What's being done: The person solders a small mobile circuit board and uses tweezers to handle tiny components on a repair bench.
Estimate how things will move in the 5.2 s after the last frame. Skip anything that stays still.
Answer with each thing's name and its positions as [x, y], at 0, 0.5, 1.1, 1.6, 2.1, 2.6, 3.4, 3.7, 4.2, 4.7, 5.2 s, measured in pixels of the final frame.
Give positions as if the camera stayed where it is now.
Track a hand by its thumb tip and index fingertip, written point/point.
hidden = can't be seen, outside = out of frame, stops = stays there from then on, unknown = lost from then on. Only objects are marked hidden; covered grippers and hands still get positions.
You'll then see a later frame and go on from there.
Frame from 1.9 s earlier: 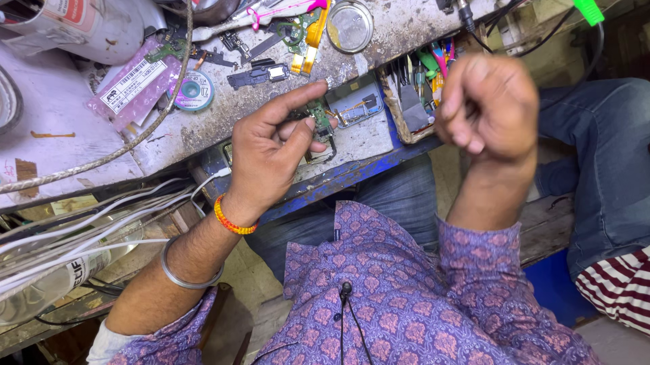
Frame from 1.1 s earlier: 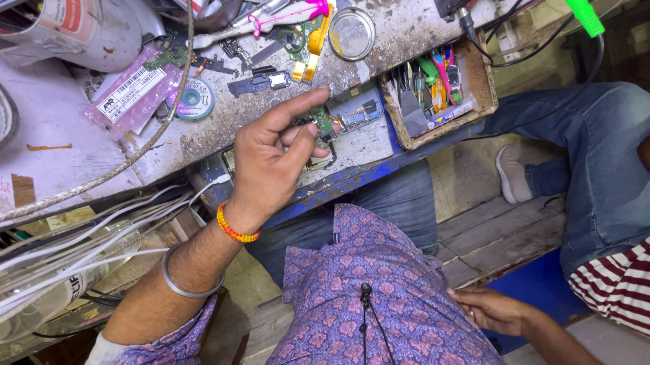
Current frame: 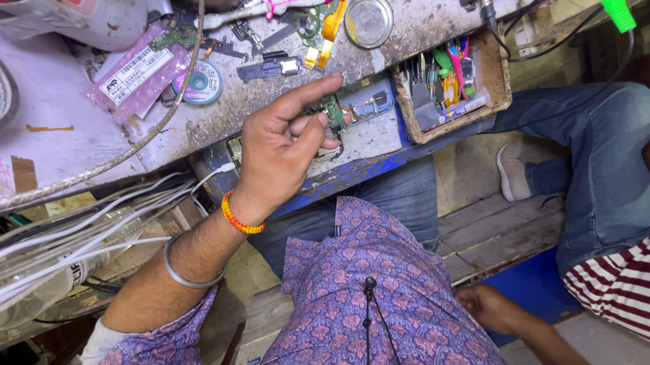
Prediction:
small green circuit board: [333, 114] [329, 118] [336, 119] [336, 117] [336, 116] [342, 122] [337, 119] [338, 118] [339, 120] [343, 125] [339, 127]
metal tweezers: hidden hidden hidden hidden hidden hidden hidden [487, 89] [527, 100] [502, 39] [489, 94]
small whitish wiping cloth: [424, 106] [424, 106] [424, 106] [424, 106] [424, 106] [424, 106] [435, 94] [458, 95] [438, 102] stops
left hand: [321, 119]/[333, 83] [319, 122]/[330, 85] [325, 121]/[336, 85] [324, 120]/[335, 83] [324, 119]/[335, 82] [329, 124]/[340, 89] [325, 123]/[335, 88] [327, 121]/[335, 87] [327, 123]/[335, 87] [328, 125]/[342, 96] [327, 124]/[340, 103]
right hand: [457, 320]/[446, 315] [457, 319]/[442, 307] [458, 312]/[452, 302] [458, 316]/[446, 297] [442, 271]/[439, 265] [383, 224]/[379, 213] [445, 86]/[458, 84] [476, 92]/[488, 85] [561, 91]/[556, 79] [481, 40]/[480, 28] [440, 72]/[453, 55]

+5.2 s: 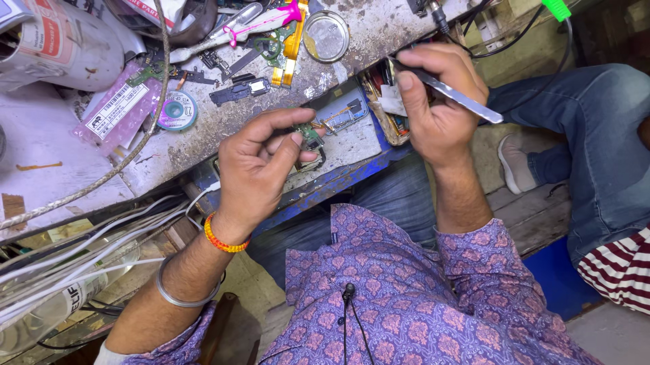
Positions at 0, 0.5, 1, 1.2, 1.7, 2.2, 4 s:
small green circuit board: [309, 136] [304, 130] [302, 126] [302, 124] [304, 124] [305, 122] [300, 125]
metal tweezers: [447, 91] [415, 141] [407, 138] [392, 145] [375, 153] [374, 150] hidden
left hand: [297, 135]/[307, 113] [294, 133]/[301, 104] [293, 131]/[294, 95] [294, 131]/[286, 83] [295, 131]/[289, 91] stops
right hand: [397, 75]/[408, 57] [373, 159]/[380, 128] [370, 143]/[379, 120] [358, 145]/[370, 126] [348, 149]/[346, 132] [349, 150]/[346, 130] [353, 0]/[356, 16]

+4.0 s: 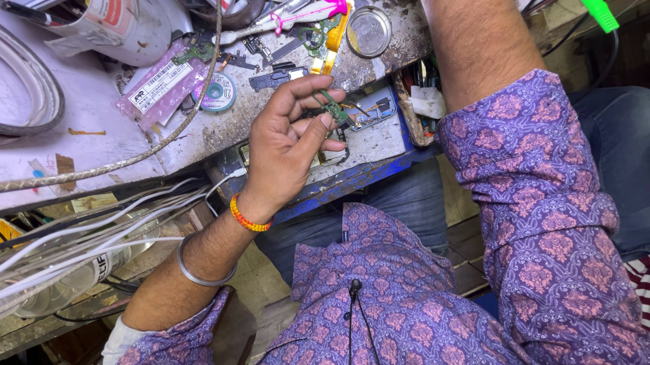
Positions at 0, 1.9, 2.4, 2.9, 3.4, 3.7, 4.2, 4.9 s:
small green circuit board: [336, 112] [340, 110] [341, 113] [350, 110] [358, 118] [361, 126] [362, 133] [354, 115]
metal tweezers: hidden hidden [480, 97] [417, 132] [416, 126] [419, 123] [420, 132] [534, 85]
left hand: [326, 118]/[325, 78] [331, 117]/[330, 77] [331, 119]/[331, 76] [340, 131]/[349, 95] [352, 135]/[356, 122] [364, 150]/[365, 135] [363, 154]/[365, 149] [357, 136]/[365, 127]
right hand: outside/[400, 11] outside/[384, 14] [505, 76]/[441, 104] [451, 111]/[394, 133] [395, 125]/[384, 119] [387, 130]/[386, 119] [379, 146]/[376, 136] [489, 92]/[486, 89]

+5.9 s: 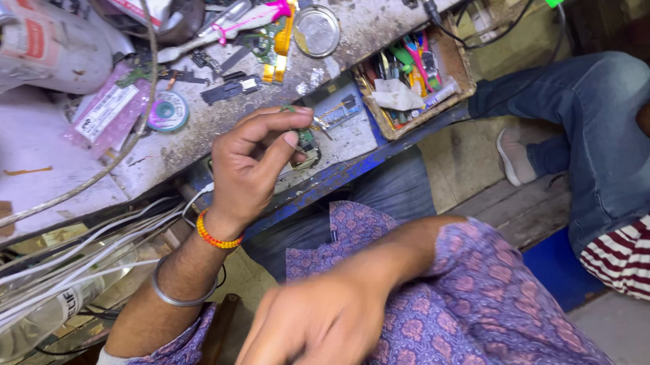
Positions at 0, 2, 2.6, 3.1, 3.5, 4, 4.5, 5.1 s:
metal tweezers: hidden hidden [412, 98] [396, 103] [376, 115] [361, 140] [353, 148] [352, 148]
left hand: [291, 135]/[304, 120] [296, 139]/[307, 126] [296, 141]/[304, 122] [291, 136]/[302, 113] [283, 134]/[289, 103] [288, 135]/[291, 100] [287, 134]/[285, 92] [289, 134]/[286, 93]

